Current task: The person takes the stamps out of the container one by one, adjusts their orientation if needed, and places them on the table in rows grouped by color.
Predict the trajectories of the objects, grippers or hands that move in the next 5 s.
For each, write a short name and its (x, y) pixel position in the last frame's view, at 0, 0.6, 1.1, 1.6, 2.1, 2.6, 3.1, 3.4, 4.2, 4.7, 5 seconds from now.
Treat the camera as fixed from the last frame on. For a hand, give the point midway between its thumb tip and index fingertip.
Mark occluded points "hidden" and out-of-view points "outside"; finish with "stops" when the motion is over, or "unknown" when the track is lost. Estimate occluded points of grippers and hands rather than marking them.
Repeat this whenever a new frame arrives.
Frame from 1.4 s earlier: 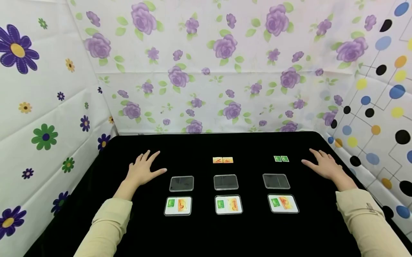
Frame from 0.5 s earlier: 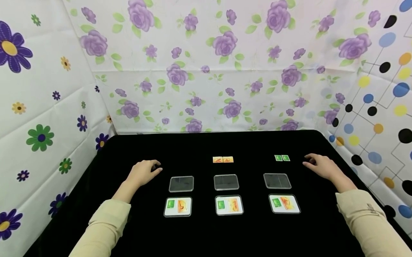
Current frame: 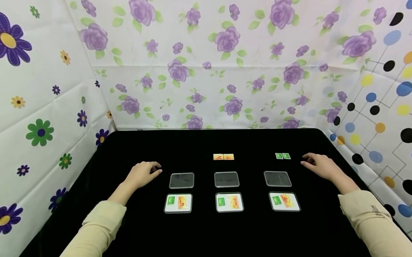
left hand: (160, 168) (159, 177) (164, 186) (165, 195) (167, 199) (168, 201) stops
right hand: (296, 159) (292, 164) (285, 164) (270, 167) (252, 173) (233, 187) (222, 195) (212, 199) (191, 207) (184, 203) (181, 200)

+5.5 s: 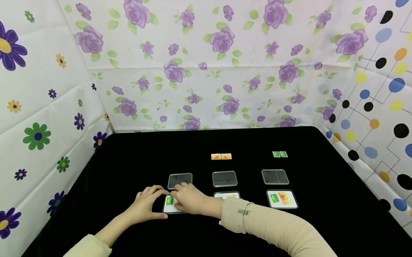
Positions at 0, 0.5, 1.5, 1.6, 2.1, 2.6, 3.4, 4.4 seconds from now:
green stamp: (169, 201) (169, 201) (169, 200) (169, 200) (168, 199) (168, 198) (171, 195) (186, 193)
right hand: (172, 198) (169, 197) (169, 198) (169, 198) (169, 197) (168, 196) (170, 191) (184, 189)

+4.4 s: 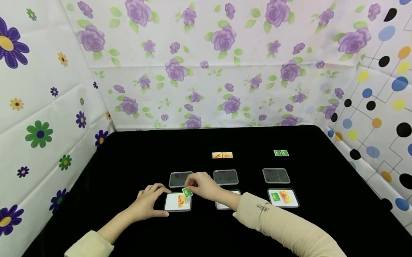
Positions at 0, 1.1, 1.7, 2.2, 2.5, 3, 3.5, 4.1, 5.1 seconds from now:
green stamp: (187, 192) (210, 184) (223, 174) (235, 160) (244, 154) (253, 150) (260, 149) (268, 149) (270, 152)
right hand: (185, 187) (207, 179) (220, 170) (232, 155) (240, 151) (251, 147) (258, 145) (266, 146) (267, 149)

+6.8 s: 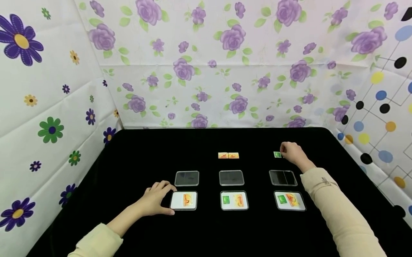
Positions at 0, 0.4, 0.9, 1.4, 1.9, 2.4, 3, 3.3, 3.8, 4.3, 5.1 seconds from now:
right hand: (277, 152) (277, 154) (277, 156) (271, 161) (264, 165) (253, 168) (236, 174) (230, 177) (220, 184) (207, 189) (191, 195)

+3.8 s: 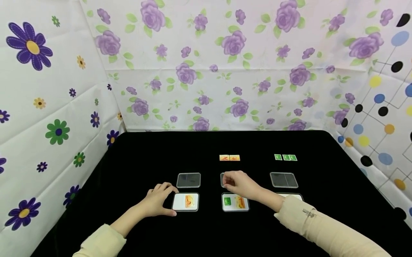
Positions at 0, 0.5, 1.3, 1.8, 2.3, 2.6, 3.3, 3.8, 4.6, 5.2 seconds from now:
right hand: (221, 185) (209, 190) (193, 196) (188, 196) (188, 197) (188, 197) (188, 198) (188, 198) (187, 198) (189, 193)

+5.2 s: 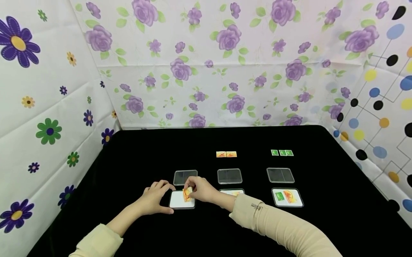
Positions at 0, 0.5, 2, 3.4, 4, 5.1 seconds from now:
orange stamp: (187, 195) (189, 195) (203, 183) (226, 176) (235, 169) (240, 154)
right hand: (186, 191) (188, 192) (201, 179) (224, 171) (232, 165) (237, 150)

